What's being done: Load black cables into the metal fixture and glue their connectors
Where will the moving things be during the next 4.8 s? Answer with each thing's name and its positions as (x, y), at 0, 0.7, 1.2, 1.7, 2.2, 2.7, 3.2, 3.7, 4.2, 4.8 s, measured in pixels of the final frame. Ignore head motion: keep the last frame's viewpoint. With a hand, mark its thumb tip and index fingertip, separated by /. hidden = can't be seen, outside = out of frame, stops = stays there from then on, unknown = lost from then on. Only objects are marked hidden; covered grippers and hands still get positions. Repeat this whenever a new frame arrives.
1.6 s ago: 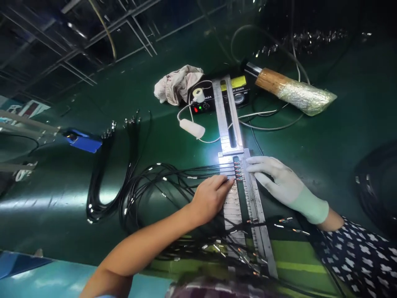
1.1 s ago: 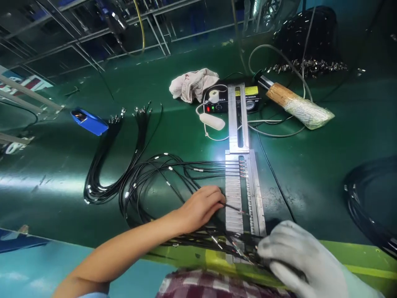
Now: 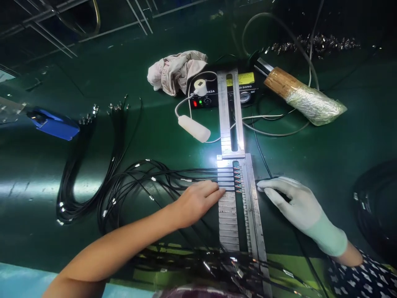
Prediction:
black cable with metal connector: hidden (214, 243) (221, 199) (223, 196) (224, 197) (216, 199) hidden hidden hidden hidden
black cable with metal connector: hidden hidden hidden hidden hidden (211, 259) (240, 226) (223, 220) (223, 202) (227, 201)
left hand: (216, 197)/(225, 192) (212, 241)/(216, 237) (209, 200)/(222, 196) (210, 201)/(222, 194) (211, 202)/(223, 195) (210, 252)/(214, 242) (237, 228)/(236, 221) (214, 219)/(215, 216) (215, 206)/(221, 203) (219, 206)/(227, 199)
right hand: (267, 187)/(258, 186) (268, 189)/(259, 186) (268, 188)/(259, 187) (268, 188)/(259, 188) (267, 187)/(258, 187) (266, 221)/(255, 216) (277, 238)/(273, 226) (261, 225)/(261, 228) (269, 194)/(264, 194) (268, 194)/(263, 195)

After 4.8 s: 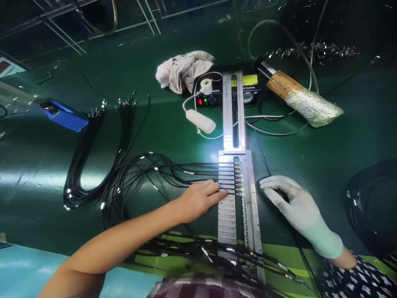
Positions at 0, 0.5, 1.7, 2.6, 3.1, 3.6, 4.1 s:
black cable with metal connector: (227, 194) (225, 194) (217, 193) hidden hidden hidden hidden
black cable with metal connector: hidden hidden (209, 209) (225, 199) stops
left hand: (219, 197)/(227, 192) (212, 201)/(226, 192) (199, 205)/(199, 203) (219, 203)/(224, 198) (220, 203)/(224, 199) (222, 204)/(228, 199) (214, 208)/(227, 199)
right hand: (266, 188)/(261, 189) (266, 188)/(262, 189) (238, 214)/(238, 216) (257, 193)/(253, 186) (257, 192)/(253, 186) (258, 192)/(253, 187) (258, 190)/(253, 180)

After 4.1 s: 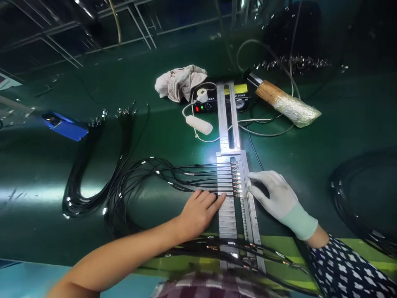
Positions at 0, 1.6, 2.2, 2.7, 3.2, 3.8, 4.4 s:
bundle of black cables: (114, 200) (127, 217) (115, 209) (130, 203) (109, 205) (106, 212) (104, 203)
left hand: (214, 205)/(225, 196) (188, 226)/(185, 222) (152, 213)/(153, 215) (88, 203)/(87, 195) (138, 199)/(142, 192) (181, 206)/(184, 210) (180, 211)/(181, 213)
right hand: (253, 185)/(249, 177) (277, 165)/(268, 175) (272, 169)/(266, 163) unknown

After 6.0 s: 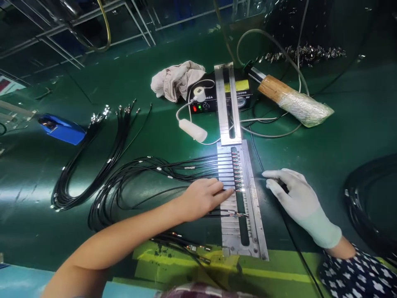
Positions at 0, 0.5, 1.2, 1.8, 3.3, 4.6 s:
black cable with metal connector: (230, 191) (225, 191) (217, 188) (217, 188) hidden hidden
black cable with metal connector: hidden hidden (215, 208) (221, 191) (216, 191) hidden
black cable with metal connector: hidden hidden hidden (231, 211) (193, 208) (230, 193)
left hand: (224, 196)/(233, 189) (213, 198)/(225, 189) (210, 212)/(214, 212) (228, 211)/(230, 213) (181, 213)/(185, 212) (222, 194)/(231, 196)

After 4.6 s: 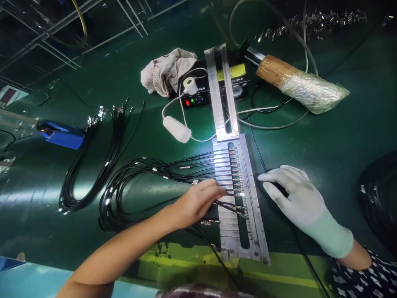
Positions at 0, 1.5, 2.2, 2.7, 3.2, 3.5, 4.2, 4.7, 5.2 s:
black cable with metal connector: (227, 195) (228, 193) (224, 196) (220, 197) (228, 195) (229, 195) (219, 198) hidden hidden
black cable with metal connector: (223, 203) (228, 200) (226, 205) (229, 226) (229, 226) (229, 226) (217, 207) (224, 201) (223, 202)
left hand: (218, 196)/(228, 197) (221, 197)/(229, 197) (210, 206)/(224, 195) (215, 242)/(224, 219) (228, 218)/(234, 197) (229, 212)/(234, 199) (209, 207)/(218, 206) (206, 203)/(225, 200) (208, 209)/(224, 200)
right hand: (267, 181)/(261, 180) (267, 181)/(260, 181) (266, 181)/(260, 180) (266, 182)/(260, 181) (261, 197)/(254, 190) (261, 195)/(253, 191) (261, 196)/(253, 192) (261, 193)/(253, 191) (259, 192)/(254, 191)

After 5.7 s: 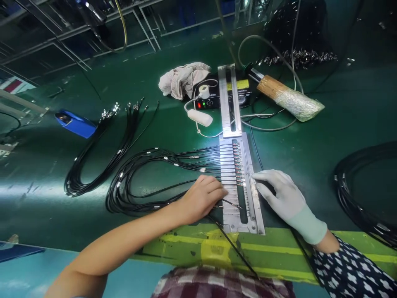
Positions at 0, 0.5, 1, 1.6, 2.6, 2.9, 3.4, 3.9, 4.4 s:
black cable with metal connector: (226, 200) (226, 192) (227, 188) (230, 188) (228, 186) (223, 189) (224, 189) (216, 190) (216, 190)
black cable with metal connector: hidden (214, 208) (214, 208) hidden hidden hidden hidden (208, 209) (199, 222)
left hand: (223, 195)/(229, 193) (216, 196)/(224, 191) (222, 190)/(227, 190) (227, 187)/(228, 189) (216, 192)/(225, 186) (215, 190)/(214, 189) (211, 195)/(222, 186) (203, 214)/(208, 210) (194, 233)/(198, 231)
right hand: (258, 183)/(251, 178) (258, 181)/(252, 178) (258, 180)/(253, 178) (258, 180)/(252, 178) (238, 205)/(233, 191) (237, 203)/(233, 191) (238, 202)/(233, 191) (251, 196)/(243, 186) (252, 193)/(246, 184)

